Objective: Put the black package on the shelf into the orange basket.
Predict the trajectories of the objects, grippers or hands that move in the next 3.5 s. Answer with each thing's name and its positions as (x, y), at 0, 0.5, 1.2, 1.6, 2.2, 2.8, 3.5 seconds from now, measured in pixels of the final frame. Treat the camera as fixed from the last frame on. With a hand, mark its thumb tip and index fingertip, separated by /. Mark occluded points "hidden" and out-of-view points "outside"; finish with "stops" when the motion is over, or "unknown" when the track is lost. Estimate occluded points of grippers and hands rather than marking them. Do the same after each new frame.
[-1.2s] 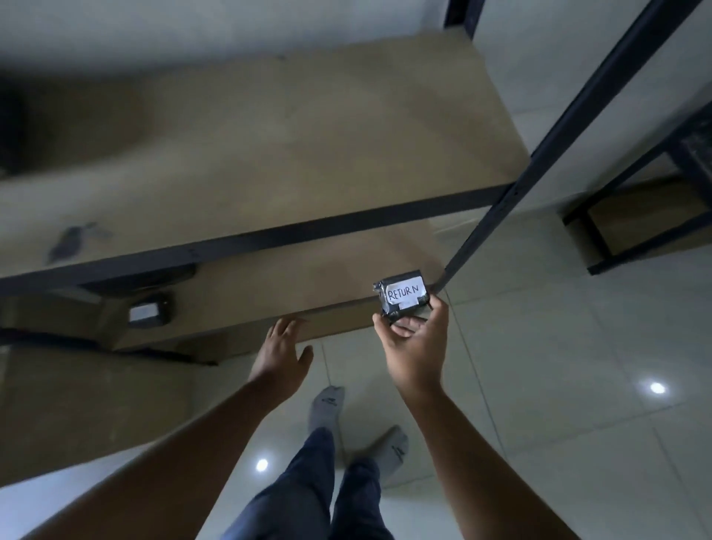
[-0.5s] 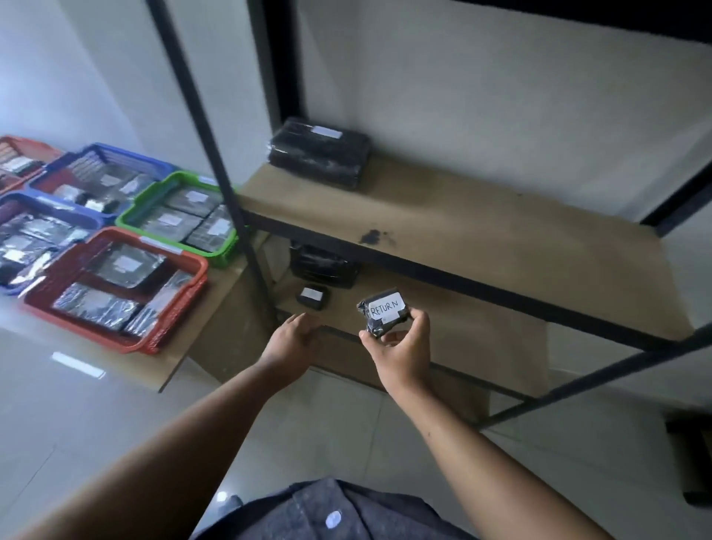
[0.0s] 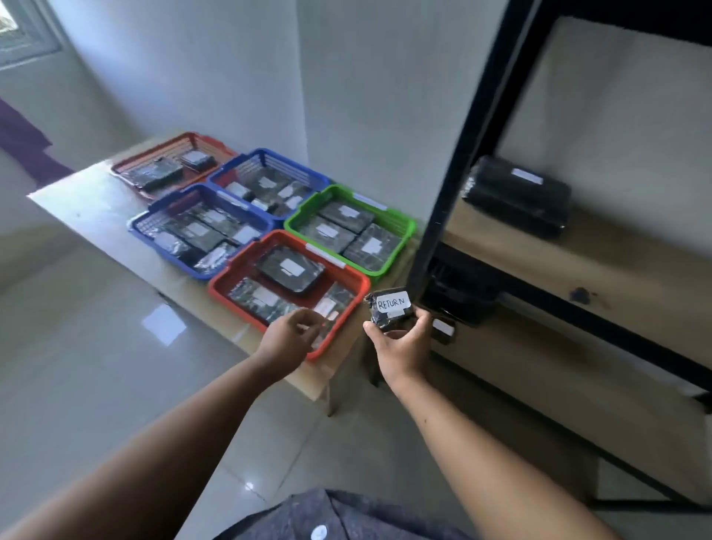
small black package labeled RETURN: (392, 307) (273, 235) (201, 157) (194, 137) (189, 137) (208, 167) (208, 166)
left hand: (319, 326)/(322, 325) (226, 262)/(231, 261) (171, 172)/(175, 174) (177, 127)/(188, 149) (186, 132)/(188, 141) (208, 159)/(205, 163) (207, 160)/(209, 159)
right hand: (366, 324)/(403, 312) (252, 252)/(286, 240) (182, 168)/(215, 163) (174, 143)/(204, 140) (166, 144)/(201, 137) (199, 167)/(231, 166) (201, 170)/(231, 172)

